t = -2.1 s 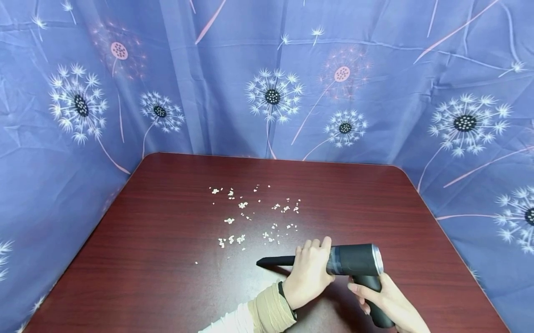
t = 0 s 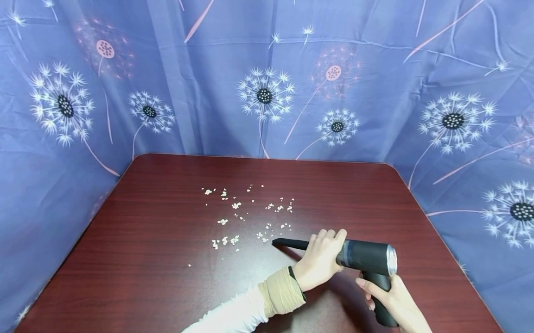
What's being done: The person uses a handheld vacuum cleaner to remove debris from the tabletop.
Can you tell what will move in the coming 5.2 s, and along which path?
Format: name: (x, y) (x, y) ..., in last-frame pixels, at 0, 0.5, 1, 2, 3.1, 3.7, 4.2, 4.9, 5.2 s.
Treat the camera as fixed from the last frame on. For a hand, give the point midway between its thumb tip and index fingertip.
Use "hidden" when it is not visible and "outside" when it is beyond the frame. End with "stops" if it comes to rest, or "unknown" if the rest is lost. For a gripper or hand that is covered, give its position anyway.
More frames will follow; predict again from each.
black handheld vacuum cleaner: (357, 255) (356, 252) (360, 251) (362, 249) (367, 252) (362, 249) (360, 245) (359, 240) (357, 239)
left hand: (344, 253) (345, 251) (348, 248) (351, 247) (355, 250) (351, 248) (349, 244) (349, 240) (349, 239)
right hand: (363, 282) (361, 279) (362, 275) (363, 273) (365, 275) (361, 272) (359, 269) (356, 263) (355, 262)

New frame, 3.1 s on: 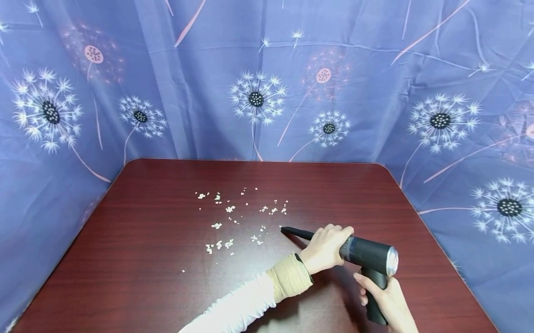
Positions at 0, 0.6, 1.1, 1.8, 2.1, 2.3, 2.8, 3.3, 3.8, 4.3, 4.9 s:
black handheld vacuum cleaner: (360, 252) (356, 250) (354, 245) (352, 240) (351, 239) (350, 240) (350, 239) (351, 238) (349, 234) (347, 231) (345, 229)
left hand: (349, 250) (345, 248) (343, 244) (343, 241) (343, 240) (342, 240) (342, 239) (342, 238) (341, 235) (339, 232) (338, 230)
right hand: (360, 275) (355, 272) (353, 269) (350, 263) (349, 263) (349, 263) (348, 262) (348, 260) (346, 256) (343, 252) (342, 250)

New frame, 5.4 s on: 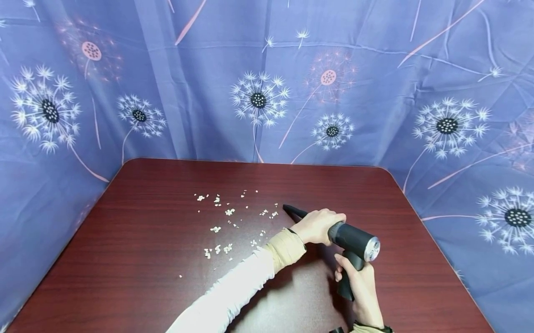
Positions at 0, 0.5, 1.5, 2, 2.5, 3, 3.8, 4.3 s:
black handheld vacuum cleaner: (345, 236) (341, 236) (339, 234) (338, 234) (344, 241) (342, 244) (341, 247) (341, 249)
left hand: (339, 235) (334, 235) (332, 234) (331, 234) (335, 240) (333, 243) stops
right hand: (341, 257) (337, 257) (335, 255) (335, 256) (340, 264) (338, 267) (337, 269) (336, 271)

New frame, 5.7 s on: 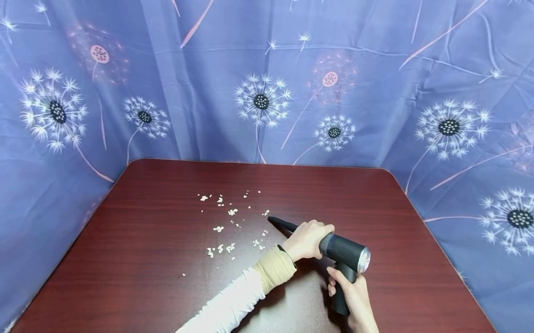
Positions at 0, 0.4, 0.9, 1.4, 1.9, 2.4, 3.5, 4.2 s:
black handheld vacuum cleaner: (336, 248) (332, 246) (330, 244) (332, 244) (333, 245) (339, 254) (342, 263) (336, 260)
left hand: (328, 247) (324, 245) (322, 243) (325, 242) (324, 244) (329, 251) (330, 261) (326, 259)
right hand: (333, 270) (330, 267) (327, 266) (328, 266) (330, 267) (336, 277) (342, 290) (338, 286)

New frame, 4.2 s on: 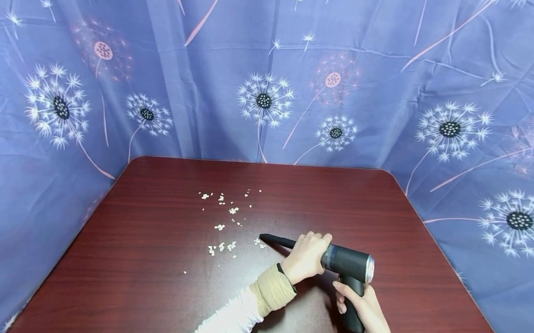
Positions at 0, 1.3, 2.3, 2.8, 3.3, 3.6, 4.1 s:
black handheld vacuum cleaner: (337, 259) (338, 266) (313, 264) (304, 263) (296, 263) (286, 263) (270, 264)
left hand: (327, 258) (327, 266) (305, 267) (296, 267) (287, 267) (277, 268) (263, 269)
right hand: (339, 286) (341, 292) (322, 293) (314, 292) (305, 290) (294, 289) (278, 291)

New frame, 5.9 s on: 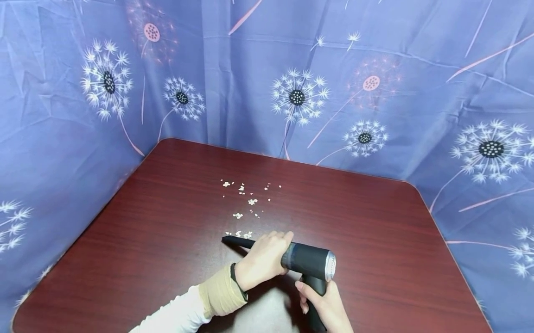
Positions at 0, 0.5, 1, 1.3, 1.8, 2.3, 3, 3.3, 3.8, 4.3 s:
black handheld vacuum cleaner: (299, 257) (320, 257) (324, 249) (326, 243) (323, 240) (323, 241) (319, 242) (316, 243) (313, 243) (304, 238)
left hand: (289, 258) (311, 255) (315, 249) (317, 244) (316, 242) (314, 243) (310, 246) (307, 248) (304, 248) (296, 245)
right hand: (302, 285) (322, 285) (327, 276) (330, 270) (331, 268) (328, 269) (326, 269) (322, 270) (319, 269) (310, 264)

